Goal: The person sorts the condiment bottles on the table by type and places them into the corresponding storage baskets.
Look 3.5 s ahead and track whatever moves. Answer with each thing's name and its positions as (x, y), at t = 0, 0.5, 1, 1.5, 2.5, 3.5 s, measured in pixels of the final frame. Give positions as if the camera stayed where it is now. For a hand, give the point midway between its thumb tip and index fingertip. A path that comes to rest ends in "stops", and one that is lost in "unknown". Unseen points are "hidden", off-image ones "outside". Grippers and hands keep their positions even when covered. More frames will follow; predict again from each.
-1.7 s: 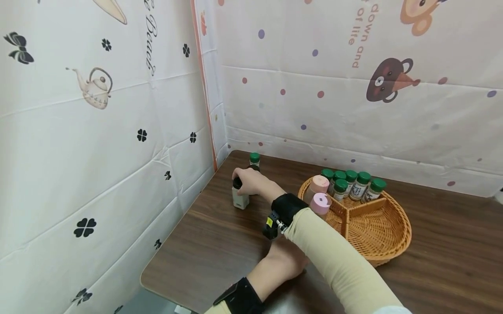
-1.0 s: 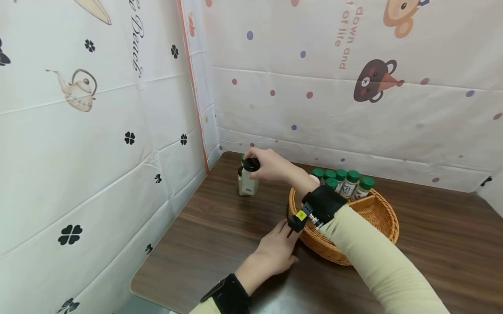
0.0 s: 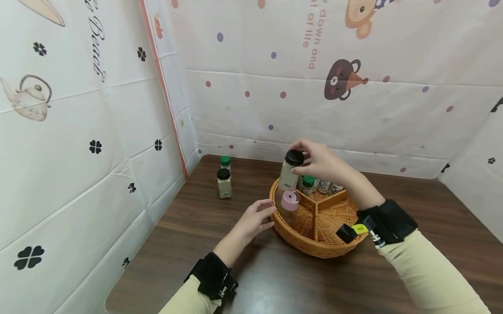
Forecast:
square black-capped spice jar: (291, 172) (327, 184) (352, 196) (356, 199) (352, 199) hidden
right hand: (293, 161) (330, 173) (355, 187) (359, 190) (356, 192) unknown

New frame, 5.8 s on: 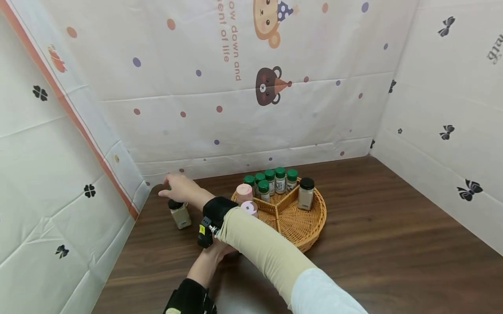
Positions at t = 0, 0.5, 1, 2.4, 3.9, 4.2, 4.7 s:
square black-capped spice jar: (180, 215) (181, 216) (180, 210) (199, 195) (272, 215) (285, 217) (303, 211)
right hand: (160, 190) (169, 205) (171, 199) (191, 180) (266, 200) (281, 202) (299, 199)

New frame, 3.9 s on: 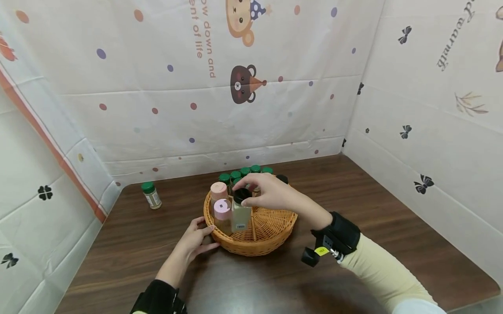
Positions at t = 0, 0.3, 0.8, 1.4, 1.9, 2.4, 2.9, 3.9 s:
square black-capped spice jar: (241, 212) (254, 214) (274, 207) (281, 202) (278, 202) (278, 202) (274, 200) (274, 200)
right hand: (238, 198) (254, 199) (272, 196) (281, 191) (275, 187) (271, 188) (263, 186) (207, 180)

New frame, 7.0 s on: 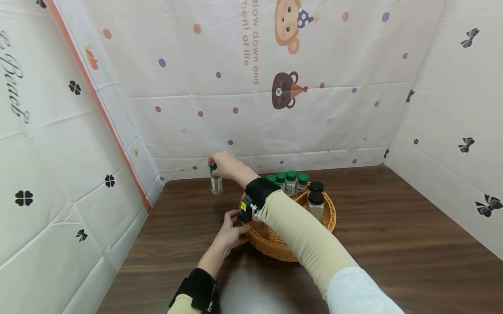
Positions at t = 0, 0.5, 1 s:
green-capped spice bottle: (216, 179) (242, 168) (270, 162)
right hand: (210, 170) (238, 158) (265, 152)

